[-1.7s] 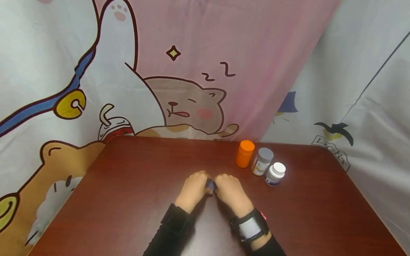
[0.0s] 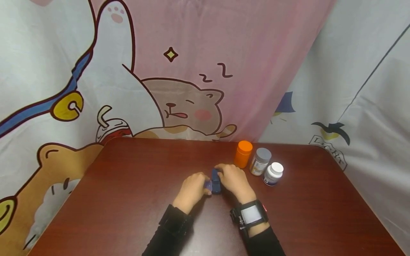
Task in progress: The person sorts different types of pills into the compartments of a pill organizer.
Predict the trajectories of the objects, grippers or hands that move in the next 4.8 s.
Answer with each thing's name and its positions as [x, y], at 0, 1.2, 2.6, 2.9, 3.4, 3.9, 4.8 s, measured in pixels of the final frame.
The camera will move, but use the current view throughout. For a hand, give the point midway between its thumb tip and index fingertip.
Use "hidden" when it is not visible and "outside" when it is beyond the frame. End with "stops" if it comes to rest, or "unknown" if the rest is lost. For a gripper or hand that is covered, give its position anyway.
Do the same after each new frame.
white pill bottle with dark label: [273, 176] [273, 177] [266, 185] [247, 189] [227, 197] [219, 206] [212, 208]
white bottle cap: [277, 168] [277, 168] [270, 175] [252, 179] [230, 193] [220, 202] [213, 205]
left hand: [210, 189] [210, 190] [211, 187] [219, 185] [231, 202] [226, 211] [216, 216]
right hand: [215, 172] [276, 166] [267, 176] [248, 182] [227, 198] [217, 207] [208, 210]

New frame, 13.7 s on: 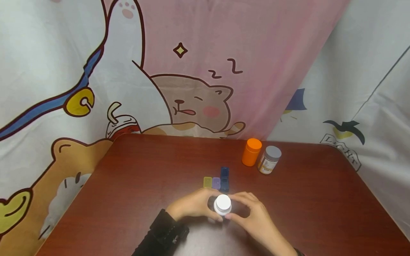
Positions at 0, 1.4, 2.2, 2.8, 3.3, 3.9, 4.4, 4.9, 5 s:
white pill bottle with dark label: [222, 206] [222, 207] [222, 208] [222, 207] [222, 209] [223, 208] [228, 195] [238, 177] [238, 177]
white bottle cap: [224, 202] [226, 202] [276, 224] [286, 222] [288, 217] stops
left hand: [224, 213] [224, 212] [224, 214] [223, 213] [214, 190] [211, 184] stops
right hand: [225, 210] [220, 206] [275, 229] [286, 226] [270, 216] [221, 213] [225, 199] [237, 180] [237, 179]

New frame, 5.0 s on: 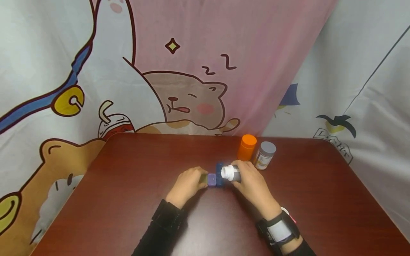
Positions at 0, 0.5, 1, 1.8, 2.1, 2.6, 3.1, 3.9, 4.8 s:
white pill bottle with dark label: [233, 174] [230, 176] [231, 175] [233, 180] [228, 192] [218, 218] stops
left hand: [207, 181] [207, 181] [207, 181] [207, 181] [207, 181] [206, 181] [207, 174] [220, 223] [219, 228]
right hand: [233, 176] [230, 175] [231, 176] [232, 183] [226, 197] [217, 223] [216, 222] [272, 219] [279, 218]

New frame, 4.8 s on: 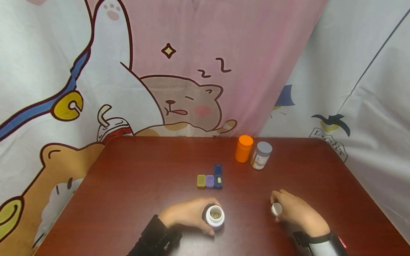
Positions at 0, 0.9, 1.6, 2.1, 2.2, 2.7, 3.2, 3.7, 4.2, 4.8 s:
white bottle cap: [277, 209] [232, 196] [218, 208] [216, 211] stops
right hand: [276, 217] [230, 201] [217, 213] [213, 216] [214, 216] [213, 218] [214, 220] [219, 212] [217, 211] [212, 217]

